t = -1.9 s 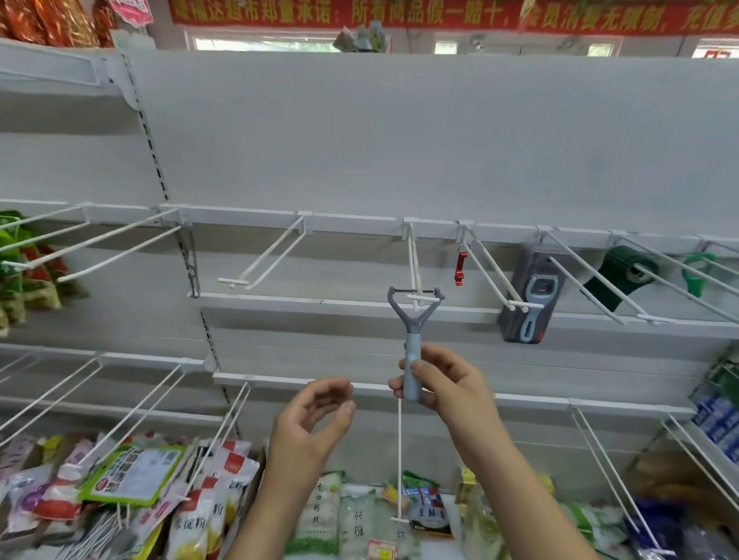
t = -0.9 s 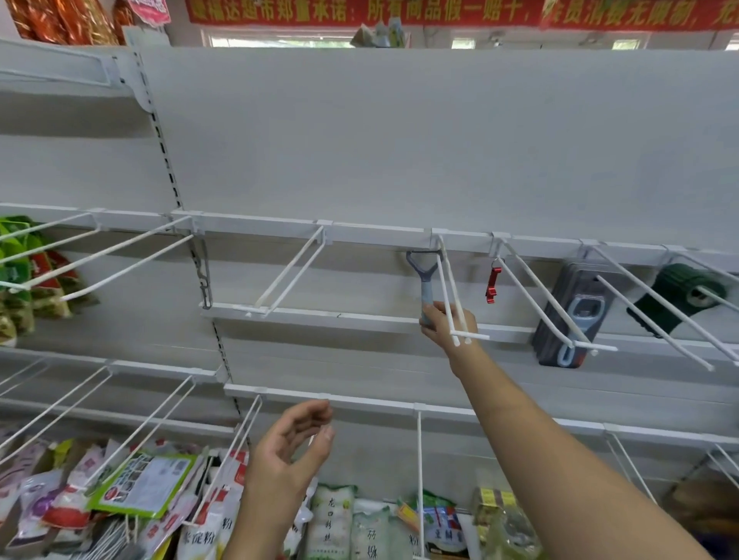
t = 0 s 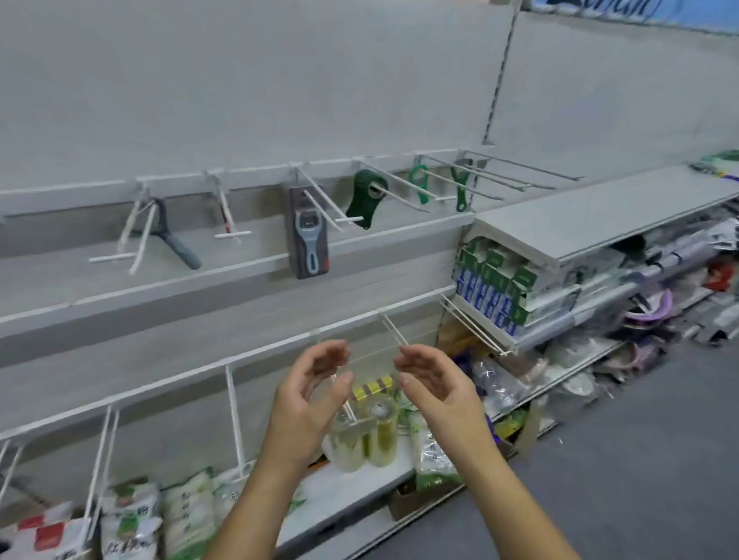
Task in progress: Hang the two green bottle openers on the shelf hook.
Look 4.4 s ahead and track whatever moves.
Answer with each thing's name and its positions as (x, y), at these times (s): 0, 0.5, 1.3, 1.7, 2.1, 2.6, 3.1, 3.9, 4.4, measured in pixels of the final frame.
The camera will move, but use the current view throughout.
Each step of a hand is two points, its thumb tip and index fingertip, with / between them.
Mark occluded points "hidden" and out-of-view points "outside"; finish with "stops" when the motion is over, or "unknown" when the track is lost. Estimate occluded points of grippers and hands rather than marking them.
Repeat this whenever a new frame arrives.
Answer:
left hand: (353, 377)/(350, 347) outside/(737, 331) outside outside outside outside outside outside outside
right hand: (400, 379)/(399, 353) outside outside outside outside outside outside outside outside

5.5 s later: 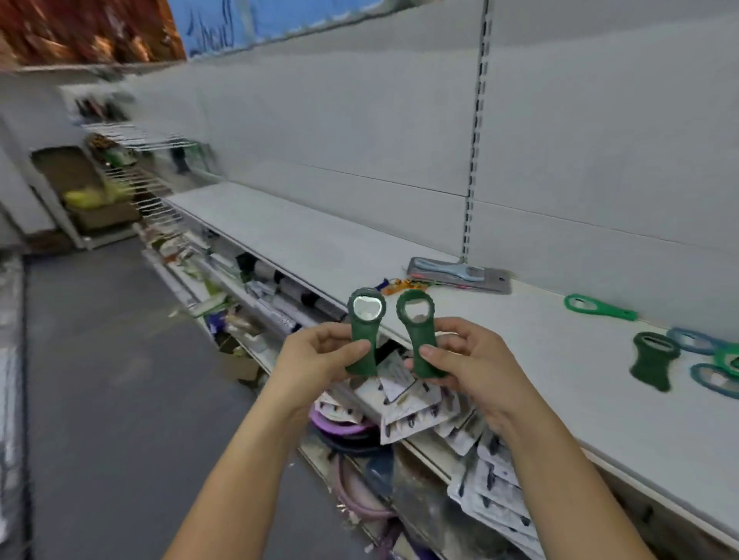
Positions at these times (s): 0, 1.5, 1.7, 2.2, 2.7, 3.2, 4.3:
dark green bottle opener: (365, 330) outside outside (6, 230) (58, 200) (115, 188) (132, 177)
dark green bottle opener: (421, 333) (32, 247) (29, 236) (28, 214) (80, 193) (121, 181) (119, 170)
left hand: (363, 348)/(360, 340) outside outside (0, 228)/outside (51, 200)/(47, 195) (102, 184)/(102, 180) (113, 172)/(116, 168)
right hand: (423, 353)/(424, 330) (30, 251)/(31, 246) (29, 240)/(28, 234) (27, 217)/(26, 212) (76, 194)/(80, 192) (115, 183)/(119, 181) (115, 173)/(121, 171)

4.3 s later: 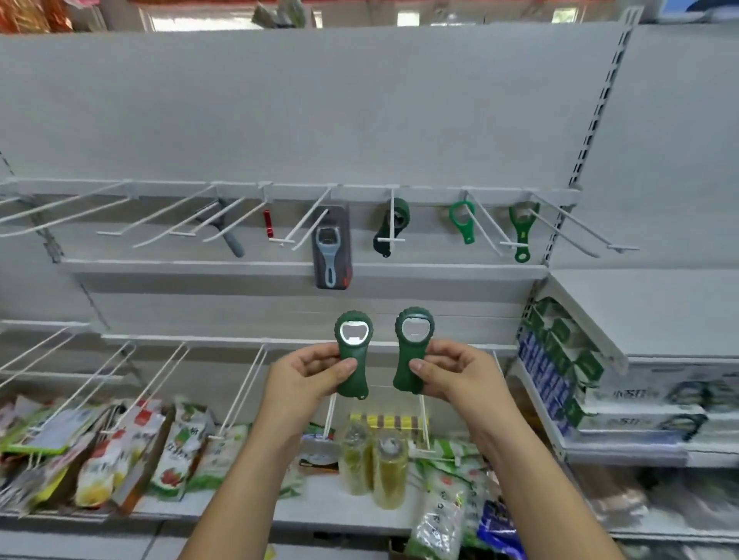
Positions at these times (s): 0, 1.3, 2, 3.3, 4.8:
dark green bottle opener: (352, 353) (326, 324) (318, 324) (387, 296) (392, 226)
dark green bottle opener: (411, 350) (387, 263) (385, 234) (391, 224) hidden
left hand: (353, 367)/(344, 349) (324, 335)/(320, 318) (313, 334)/(312, 319) (383, 306)/(378, 291) (387, 244)/(381, 243)
right hand: (413, 367)/(413, 351) (385, 275)/(387, 272) (385, 245)/(387, 251) (432, 318)/(431, 303) (475, 332)/(474, 317)

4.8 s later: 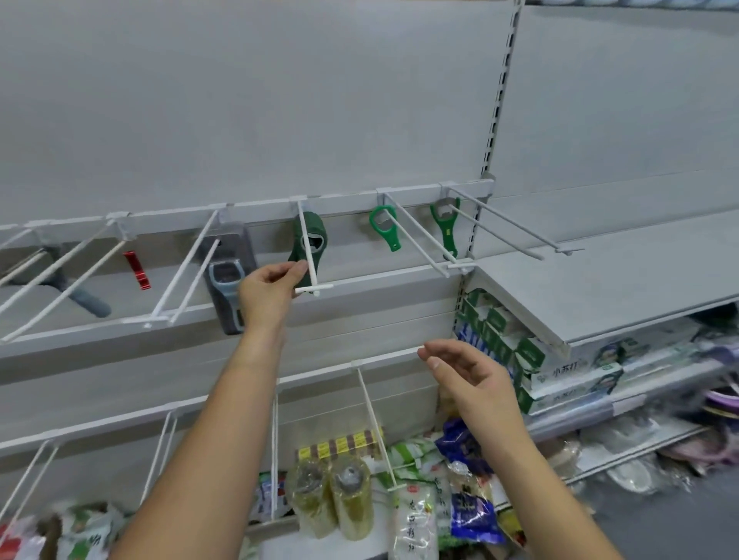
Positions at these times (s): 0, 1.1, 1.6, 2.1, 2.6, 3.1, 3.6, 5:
left hand: (305, 268)/(298, 268) outside outside outside outside outside outside outside
right hand: (432, 365)/(427, 348) outside outside outside outside outside outside outside

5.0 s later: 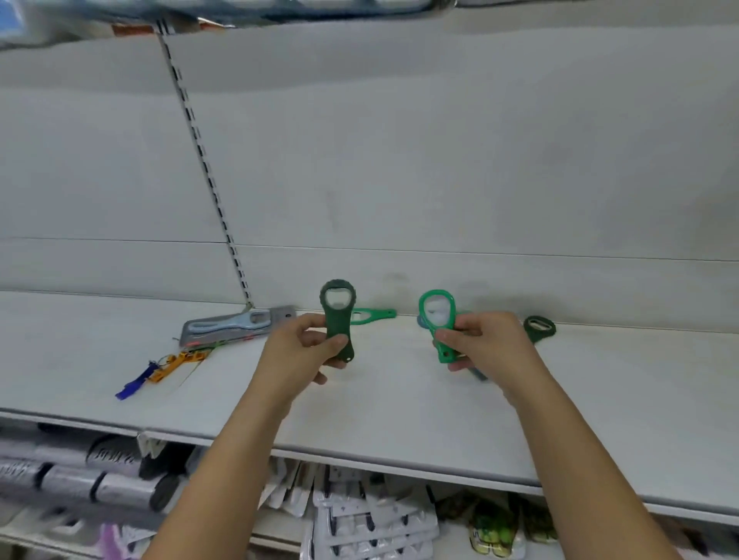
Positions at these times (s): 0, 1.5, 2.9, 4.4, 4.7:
dark green bottle opener: (338, 320) outside outside outside outside
bright green bottle opener: (440, 324) outside outside outside outside
left hand: (343, 335)/(338, 321) outside outside outside outside
right hand: (439, 335)/(443, 344) outside outside outside outside

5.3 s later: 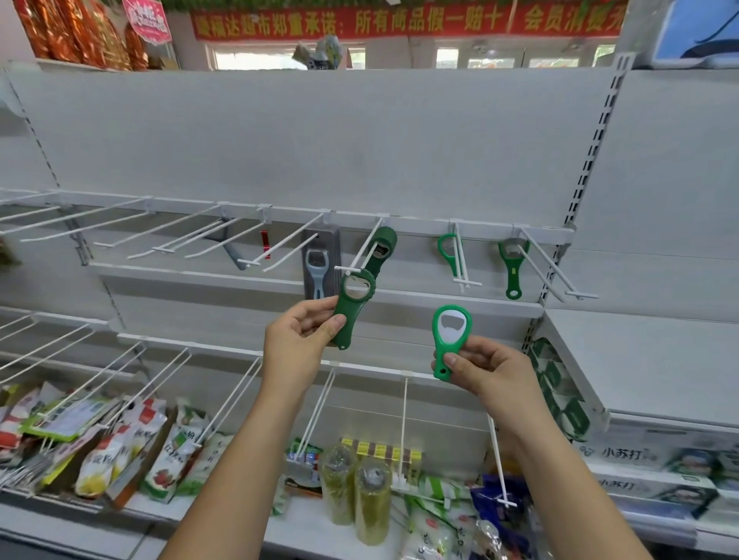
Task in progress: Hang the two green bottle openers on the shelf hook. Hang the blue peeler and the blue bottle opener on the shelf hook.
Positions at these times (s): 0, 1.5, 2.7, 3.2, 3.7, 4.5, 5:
dark green bottle opener: (350, 308) (376, 260) (376, 260) (376, 260) (376, 260) hidden hidden
bright green bottle opener: (449, 341) (471, 327) (453, 286) (451, 259) (452, 252) (452, 252) hidden
left hand: (341, 321)/(337, 300) (364, 272)/(361, 271) (342, 362)/(348, 353) (333, 347)/(342, 339) (342, 349)/(347, 339) outside outside
right hand: (447, 361)/(446, 342) (470, 343)/(468, 324) (457, 297)/(459, 292) (456, 271)/(454, 276) (461, 277)/(462, 287) outside unknown

